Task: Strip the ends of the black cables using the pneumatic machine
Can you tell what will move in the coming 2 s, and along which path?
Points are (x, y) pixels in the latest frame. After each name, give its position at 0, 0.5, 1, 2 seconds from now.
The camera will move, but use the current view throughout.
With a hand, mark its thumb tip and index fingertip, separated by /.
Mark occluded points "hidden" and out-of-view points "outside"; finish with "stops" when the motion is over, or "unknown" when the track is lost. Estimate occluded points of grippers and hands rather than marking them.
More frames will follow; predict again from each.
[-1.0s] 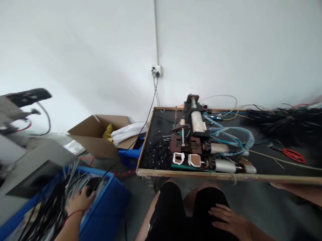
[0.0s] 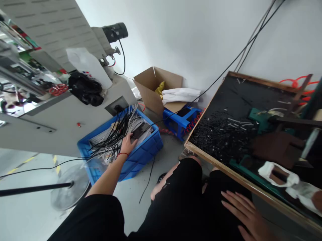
right hand: (233, 223)/(220, 201) (237, 224)/(223, 203) (239, 228)/(227, 206) (243, 231)/(230, 208)

